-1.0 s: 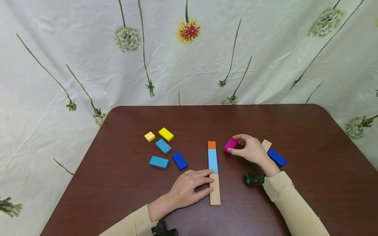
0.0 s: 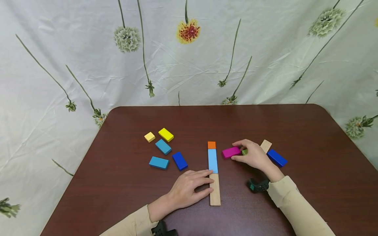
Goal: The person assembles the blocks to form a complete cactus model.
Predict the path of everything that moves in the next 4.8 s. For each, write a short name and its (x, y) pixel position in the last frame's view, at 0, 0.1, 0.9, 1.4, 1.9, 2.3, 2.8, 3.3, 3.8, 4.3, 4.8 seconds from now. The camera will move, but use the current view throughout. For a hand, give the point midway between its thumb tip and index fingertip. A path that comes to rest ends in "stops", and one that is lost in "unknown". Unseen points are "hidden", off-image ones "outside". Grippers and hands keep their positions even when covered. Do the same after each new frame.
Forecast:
right hand: (224, 151) (225, 152) (221, 156) (220, 156) (220, 156) (221, 157) (226, 151) (244, 141) (253, 142) stops

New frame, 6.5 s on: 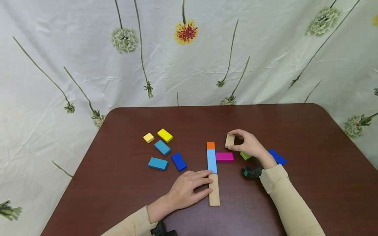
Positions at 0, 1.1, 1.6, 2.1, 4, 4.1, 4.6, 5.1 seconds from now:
dark blue rectangular block: (277, 157) (277, 157) (277, 157) (277, 157) (277, 157) (277, 157) (275, 158) (268, 153)
right hand: (221, 140) (221, 142) (221, 143) (221, 143) (260, 143) (261, 144) (263, 150) (257, 145)

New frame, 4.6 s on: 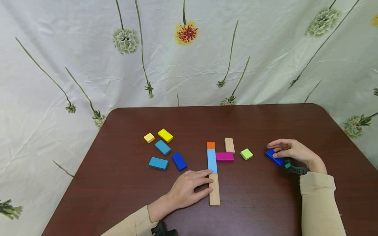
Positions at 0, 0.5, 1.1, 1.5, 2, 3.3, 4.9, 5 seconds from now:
dark blue rectangular block: (275, 157) (268, 152) (264, 149) (262, 146) (251, 136) hidden (228, 132) (228, 132)
right hand: (263, 149) (257, 145) (257, 147) (256, 145) (244, 135) unknown

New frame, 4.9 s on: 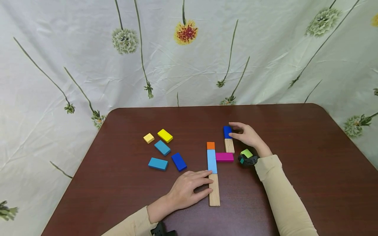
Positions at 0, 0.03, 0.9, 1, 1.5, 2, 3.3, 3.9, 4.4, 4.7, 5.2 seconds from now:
dark blue rectangular block: (179, 162) (179, 162) (179, 162) (179, 162) (179, 162) (179, 162) (180, 160) (180, 160) (180, 161) (184, 156) (194, 144)
left hand: (205, 186) (205, 186) (187, 164) (181, 160) (175, 158) (176, 160) (177, 160) (177, 160) (177, 160) (180, 156) (189, 144)
right hand: (222, 129) (222, 128) (222, 138) (221, 141) (212, 168) (207, 187) stops

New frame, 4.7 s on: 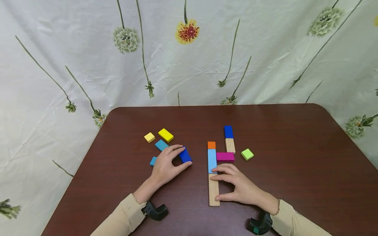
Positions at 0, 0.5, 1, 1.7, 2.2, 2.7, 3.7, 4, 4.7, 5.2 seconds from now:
dark blue rectangular block: (185, 155) (195, 144) (205, 134) (209, 130) (208, 133) (207, 134) (210, 134) stops
left hand: (181, 155) (190, 143) (199, 133) (204, 129) (202, 131) stops

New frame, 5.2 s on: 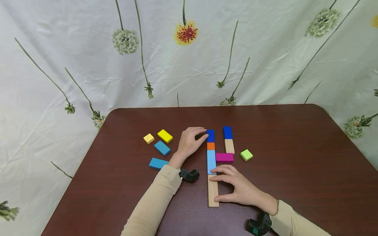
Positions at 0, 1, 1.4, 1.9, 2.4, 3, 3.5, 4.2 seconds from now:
yellow rectangular block: (165, 136) (165, 136) (165, 135) (165, 136) (166, 134) (178, 125) (196, 120) (205, 118)
left hand: (199, 132) (158, 125) (158, 131) (158, 134) (159, 132) (170, 124) (188, 120) (198, 117)

